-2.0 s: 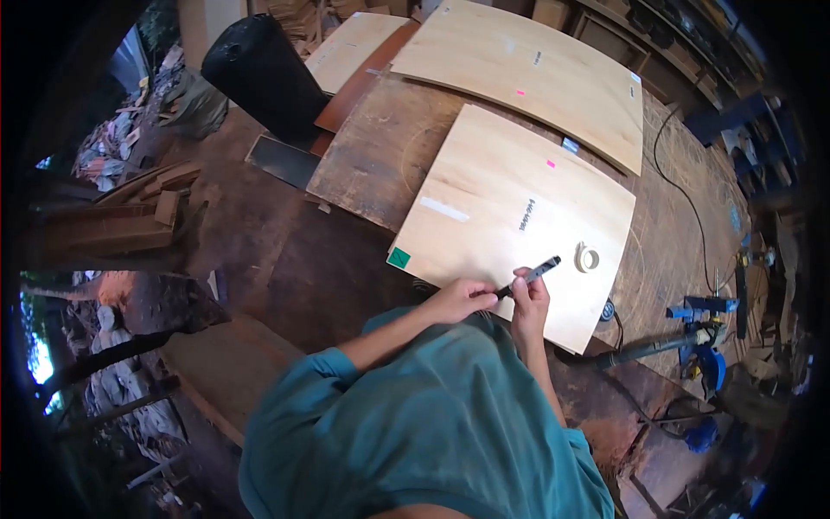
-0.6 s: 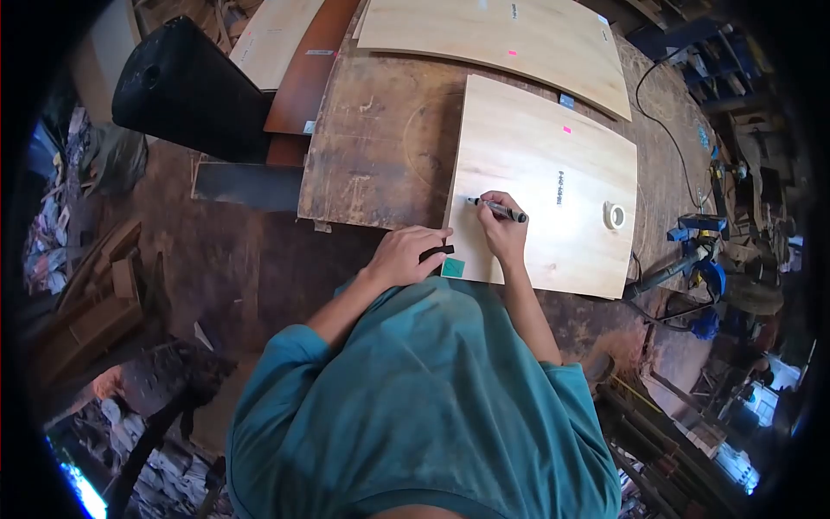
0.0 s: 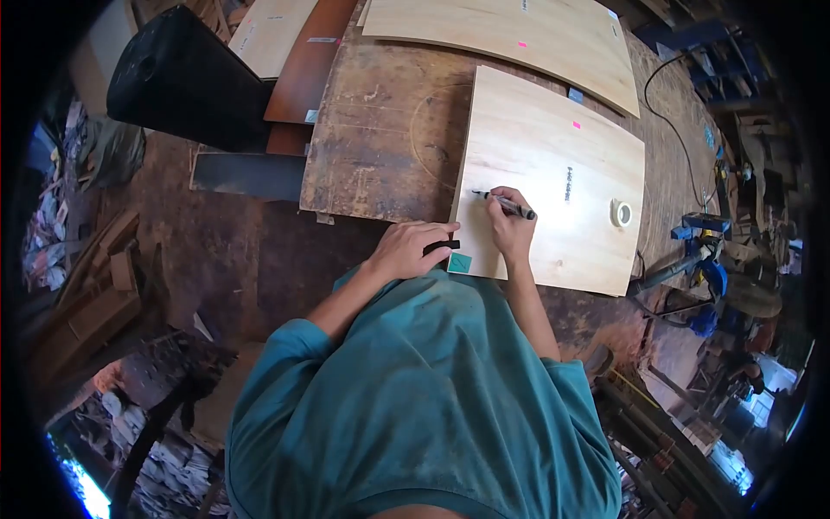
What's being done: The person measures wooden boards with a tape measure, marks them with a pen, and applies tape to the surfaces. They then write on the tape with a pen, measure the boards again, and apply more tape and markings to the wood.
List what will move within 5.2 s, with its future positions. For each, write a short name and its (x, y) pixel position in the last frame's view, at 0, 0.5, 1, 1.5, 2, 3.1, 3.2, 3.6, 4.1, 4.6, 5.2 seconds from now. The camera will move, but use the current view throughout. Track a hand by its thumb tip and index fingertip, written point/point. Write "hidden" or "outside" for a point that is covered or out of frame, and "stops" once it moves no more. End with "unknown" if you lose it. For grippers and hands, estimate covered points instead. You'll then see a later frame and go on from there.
black and grey marker pen: (510, 205) (511, 208) (513, 211) (513, 209) (518, 212) (516, 211) (517, 211) (520, 214) (542, 215) (544, 249) (577, 250)
black marker cap: (450, 244) (450, 245) (450, 244) (451, 243) (451, 244) (452, 244) (452, 244) (452, 244) (453, 245) (482, 245) (529, 252)
left hand: (447, 251)/(444, 245) (450, 252)/(444, 246) (449, 250)/(443, 246) (448, 251)/(443, 242) (448, 251)/(447, 239) (450, 252)/(443, 243) (450, 252)/(443, 244) (450, 252)/(443, 244) (450, 253)/(444, 244) (477, 253)/(481, 236) (526, 258)/(528, 241)
right hand: (491, 198)/(491, 195) (494, 200)/(492, 196) (495, 201)/(495, 198) (496, 201)/(495, 198) (502, 201)/(502, 198) (500, 201)/(499, 198) (499, 201)/(499, 198) (502, 203)/(502, 199) (526, 200)/(527, 197) (527, 249)/(526, 242) (562, 254)/(560, 247)

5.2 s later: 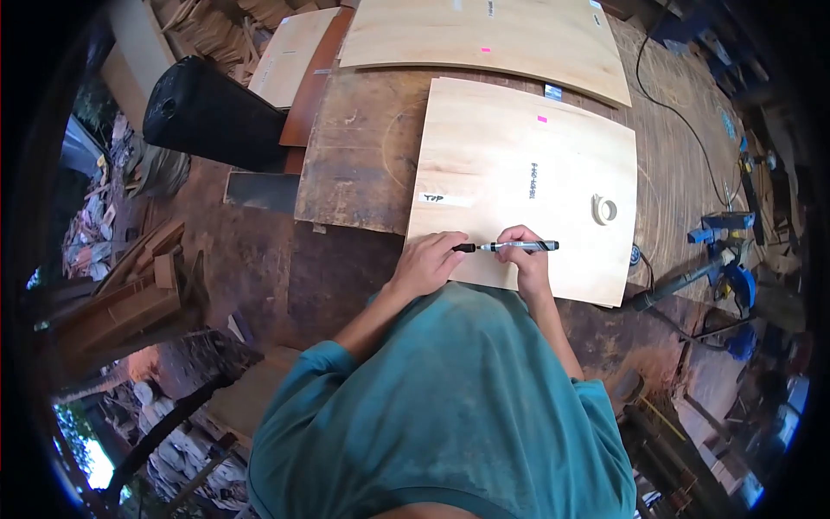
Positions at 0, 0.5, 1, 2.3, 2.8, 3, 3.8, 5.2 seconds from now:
black and grey marker pen: (521, 245) (551, 250) (607, 217) (547, 254) (538, 237) (532, 229) (507, 215) (521, 221)
black marker cap: (464, 248) (480, 253) (480, 150) (487, 151) stops
roll of masking tape: (604, 209) (604, 209) (609, 209) (531, 251) (532, 243) hidden hidden hidden
strip of masking tape: hidden hidden hidden hidden (511, 240) (499, 238) (486, 230) hidden
left hand: (461, 254)/(464, 237) (492, 263)/(493, 249) (490, 163)/(486, 149) (513, 249)/(510, 245) (498, 237)/(491, 239) (477, 233)/(469, 234) (466, 222)/(458, 224) (515, 270)/(519, 232)
right hand: (503, 249)/(500, 242) (538, 247)/(534, 245) (605, 223)/(610, 213) (539, 269)/(537, 252) (530, 253)/(537, 244) (524, 242)/(534, 232) (513, 230)/(524, 221) (527, 231)/(539, 227)

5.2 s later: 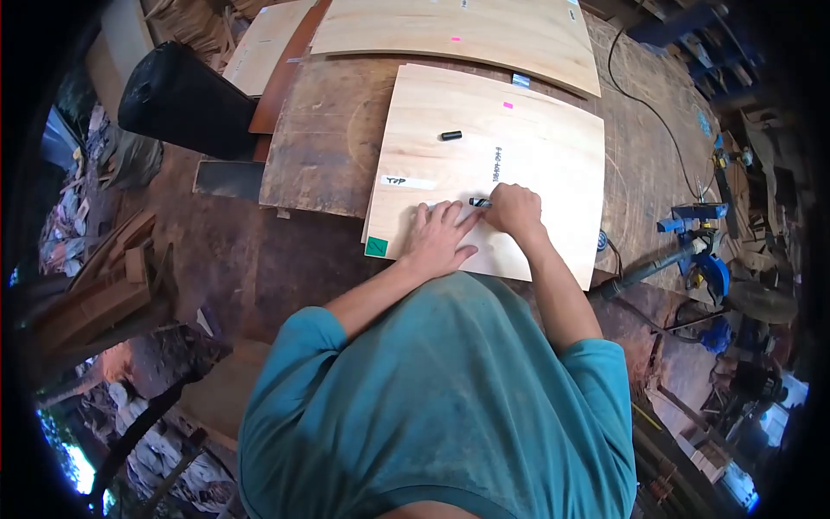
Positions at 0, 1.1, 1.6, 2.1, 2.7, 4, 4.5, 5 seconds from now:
black and grey marker pen: (481, 202) (497, 213) (491, 234) (574, 207) (571, 205) (468, 223) (465, 224) (477, 228)
left hand: (475, 250)/(478, 212) (485, 248)/(493, 217) (487, 248)/(489, 219) (504, 261)/(509, 220) (447, 244)/(444, 206) (391, 163)/(385, 142) stops
right hand: (488, 212)/(500, 208) (503, 221)/(507, 216) (502, 235)/(499, 229) (583, 206)/(583, 196) (583, 213)/(581, 192) (452, 216)/(457, 212) (450, 217)/(453, 214) (462, 219)/(465, 216)

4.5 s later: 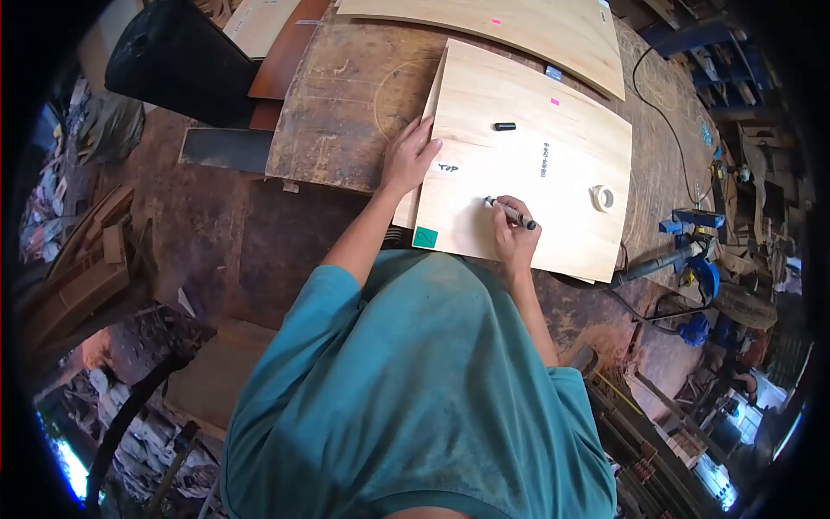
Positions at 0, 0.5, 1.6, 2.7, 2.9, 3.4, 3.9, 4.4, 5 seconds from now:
black and grey marker pen: (512, 214) (525, 220) (527, 220) (551, 225) (547, 231) (530, 224) (538, 226) (533, 225) (530, 227)
right hand: (498, 206)/(500, 203) (512, 210)/(512, 206) (512, 210)/(514, 205) (538, 215)/(539, 209) (538, 221)/(538, 216) (518, 218)/(518, 212) stops

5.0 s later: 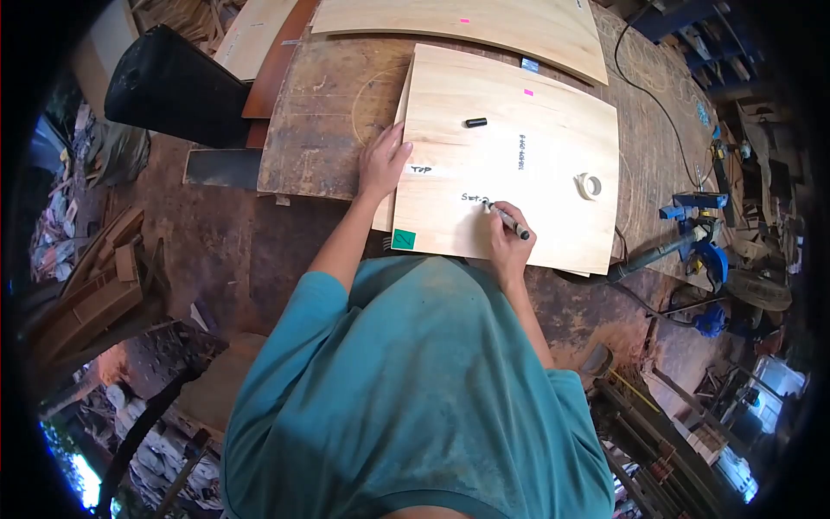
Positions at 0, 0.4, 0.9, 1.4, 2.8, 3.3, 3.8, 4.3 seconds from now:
black and grey marker pen: (507, 221) (529, 225) (519, 221) (556, 232) (602, 248) (620, 262) (626, 239) (635, 236)
left hand: (410, 144)/(402, 123) (410, 144)/(403, 123) (411, 144)/(404, 124) (411, 144)/(404, 124) (451, 145)/(438, 117) (503, 167)/(504, 145) (542, 190)/(545, 178) (474, 166)/(474, 156)
right hand: (495, 212)/(496, 206) (515, 214)/(515, 208) (507, 213)/(507, 208) (543, 219)/(546, 213) (597, 231)/(599, 222) (620, 249)/(624, 241) (618, 237)/(634, 226) (620, 234)/(640, 222)

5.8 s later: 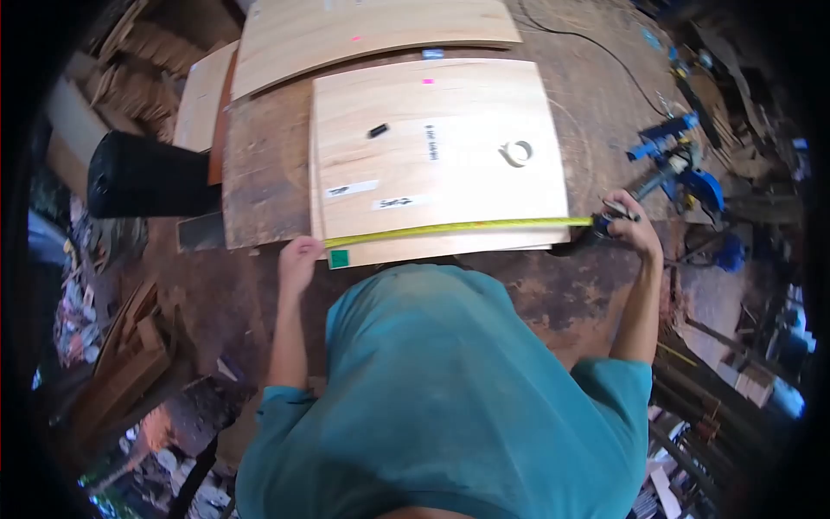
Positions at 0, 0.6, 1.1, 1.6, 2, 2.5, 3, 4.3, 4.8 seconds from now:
black and grey marker pen: (621, 210) (605, 205) (603, 207) (601, 206) (589, 200) (434, 144) (466, 219) (433, 211) (432, 211)
blue and black tape measure: (604, 224) (589, 215) (587, 216) (586, 216) (571, 205) (369, 148) (307, 176) (339, 171) (341, 172)
left hand: (319, 246)/(319, 245) (327, 242)/(324, 245) (327, 241)/(325, 245) (327, 241)/(325, 243) (326, 232)/(325, 233) (333, 144)/(347, 136) (312, 163)/(303, 161) (346, 164)/(338, 156) (347, 165)/(339, 156)
right hand: (612, 228)/(605, 200) (595, 222)/(591, 196) (593, 223)/(589, 195) (592, 225)/(586, 194) (574, 220)/(570, 184) (408, 147)/(407, 122) (453, 211)/(451, 199) (417, 206)/(421, 200) (416, 207)/(419, 200)

